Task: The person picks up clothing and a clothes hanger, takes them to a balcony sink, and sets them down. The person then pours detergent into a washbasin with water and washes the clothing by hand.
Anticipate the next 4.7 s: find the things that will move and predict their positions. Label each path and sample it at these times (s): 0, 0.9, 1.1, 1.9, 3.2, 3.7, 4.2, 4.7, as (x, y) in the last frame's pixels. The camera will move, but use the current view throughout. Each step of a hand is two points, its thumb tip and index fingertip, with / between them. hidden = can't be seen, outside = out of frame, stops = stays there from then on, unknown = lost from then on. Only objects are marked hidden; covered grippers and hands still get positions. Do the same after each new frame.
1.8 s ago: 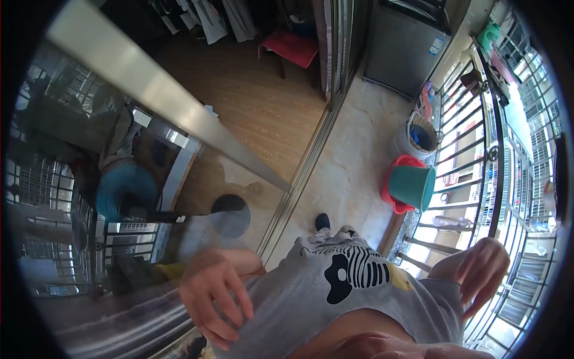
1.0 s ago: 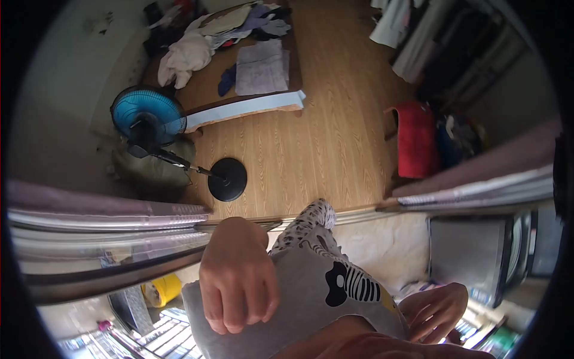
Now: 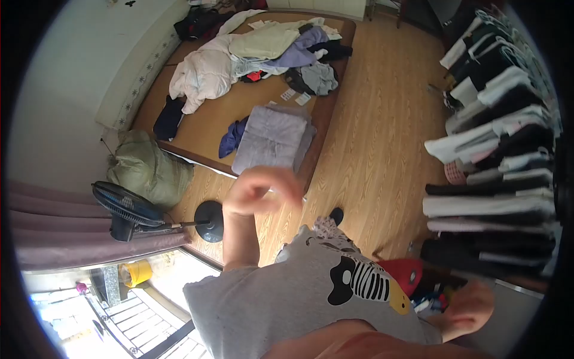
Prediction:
left hand: (278, 209)/(291, 204) (351, 10)/(352, 12) (346, 16)/(343, 20) (342, 0)/(342, 3) outside outside outside outside
right hand: (448, 325)/(449, 317) (443, 72)/(443, 74) (444, 58)/(445, 60) (402, 21)/(402, 24) outside (253, 0)/(254, 1) (209, 14)/(207, 16) (207, 19)/(206, 20)

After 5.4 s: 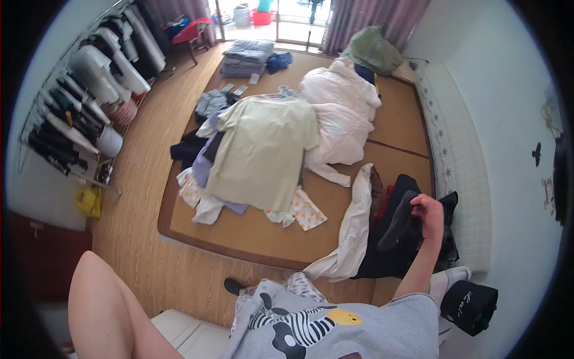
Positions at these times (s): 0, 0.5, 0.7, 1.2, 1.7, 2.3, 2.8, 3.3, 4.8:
dark garment: (398, 221) (128, 225) (76, 220) (52, 185) (53, 139) (76, 95) (83, 71) (90, 63) (97, 56)
left hand: (226, 266)/(227, 268) (54, 309)/(55, 310) unknown
right hand: (423, 199)/(414, 204) (99, 169)/(107, 157) (45, 156)/(50, 148) (39, 144)/(42, 146) (49, 108)/(51, 109) (75, 68)/(76, 72) (85, 49)/(85, 53) (98, 36)/(97, 40) (105, 29)/(106, 33)

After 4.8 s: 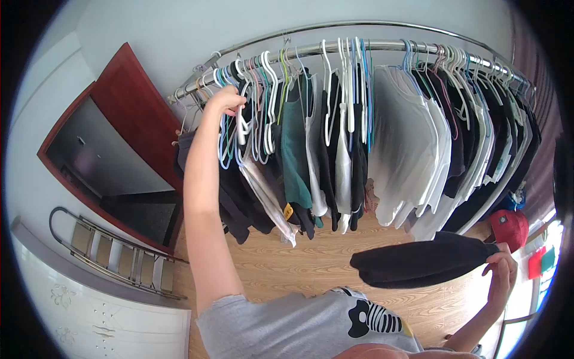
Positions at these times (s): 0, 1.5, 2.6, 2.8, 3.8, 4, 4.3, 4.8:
dark garment: (423, 261) (431, 286) (525, 303) hidden hidden hidden hidden hidden
white plastic clothes hanger: (243, 109) (476, 181) hidden hidden hidden hidden hidden hidden
left hand: (244, 102)/(241, 104) (432, 218)/(429, 222) unknown
right hand: (504, 258)/(491, 263) (524, 292)/(510, 290) unknown

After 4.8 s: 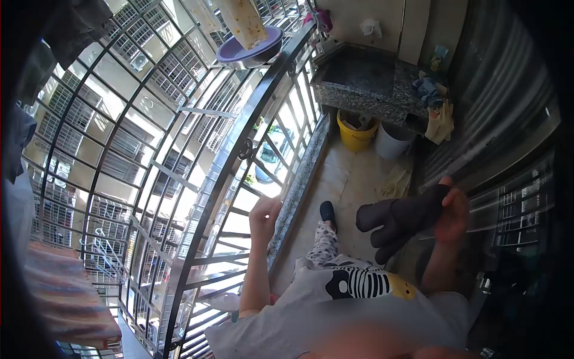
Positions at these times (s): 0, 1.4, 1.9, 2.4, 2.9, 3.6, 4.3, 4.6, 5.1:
dark garment: (401, 218) (354, 68) stops
white plastic clothes hanger: (272, 184) (261, 44) stops
left hand: (280, 203)/(280, 201) (268, 42)/(265, 44) (270, 41)/(263, 37) (274, 38)/(269, 27) (317, 92)/(310, 90) (360, 320)/(351, 326) (346, 346)/(346, 345) outside outside
right hand: (460, 198)/(445, 203) (360, 32)/(358, 32) (370, 37)/(370, 38) (366, 40)/(363, 40) (331, 90)/(327, 96) (306, 290)/(306, 294) outside outside outside

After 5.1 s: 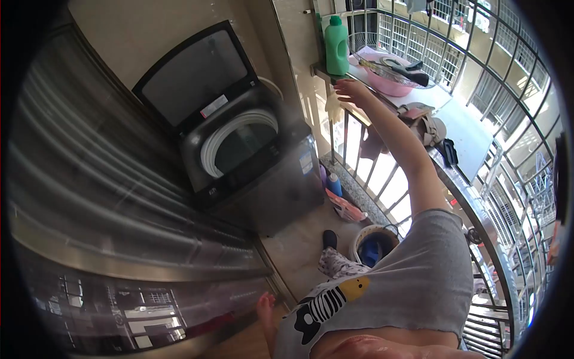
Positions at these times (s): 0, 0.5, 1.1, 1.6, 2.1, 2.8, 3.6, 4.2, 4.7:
green detergent bottle: (336, 48) (334, 45) (351, 161) (426, 340) outside hidden hidden hidden hidden
left hand: (265, 296)/(267, 292) (255, 264)/(257, 262) (287, 166)/(295, 165) (405, 260)/(410, 261) (425, 323)/(423, 323) unknown
right hand: (338, 83)/(334, 82) (327, 47)/(332, 47) (354, 161)/(356, 160) (410, 355)/(419, 347) unknown

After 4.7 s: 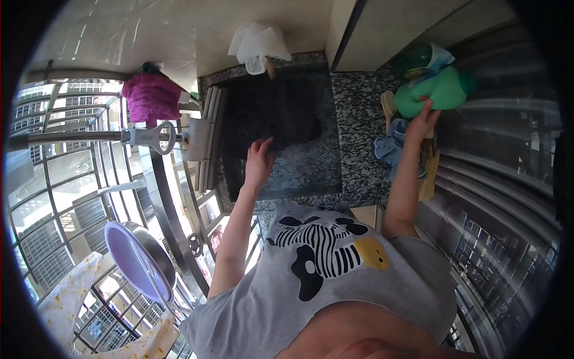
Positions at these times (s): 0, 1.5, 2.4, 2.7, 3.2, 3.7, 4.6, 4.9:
dark garment: (272, 117) (280, 137) (283, 136) (278, 126) (284, 125) (287, 135) (281, 132) (278, 137)
left hand: (272, 156)/(270, 139) (281, 122)/(274, 113) (271, 138)/(269, 124) (271, 107)/(285, 109) (278, 118)/(268, 113) (272, 144)/(270, 129) (266, 131)/(263, 126) (263, 142)/(252, 128)
right hand: (429, 100)/(432, 94) (294, 124)/(302, 123) (296, 132)/(299, 118) (273, 125)/(282, 119) (302, 119)/(308, 120) (300, 130)/(295, 118) (302, 120)/(310, 101) (297, 136)/(298, 115)

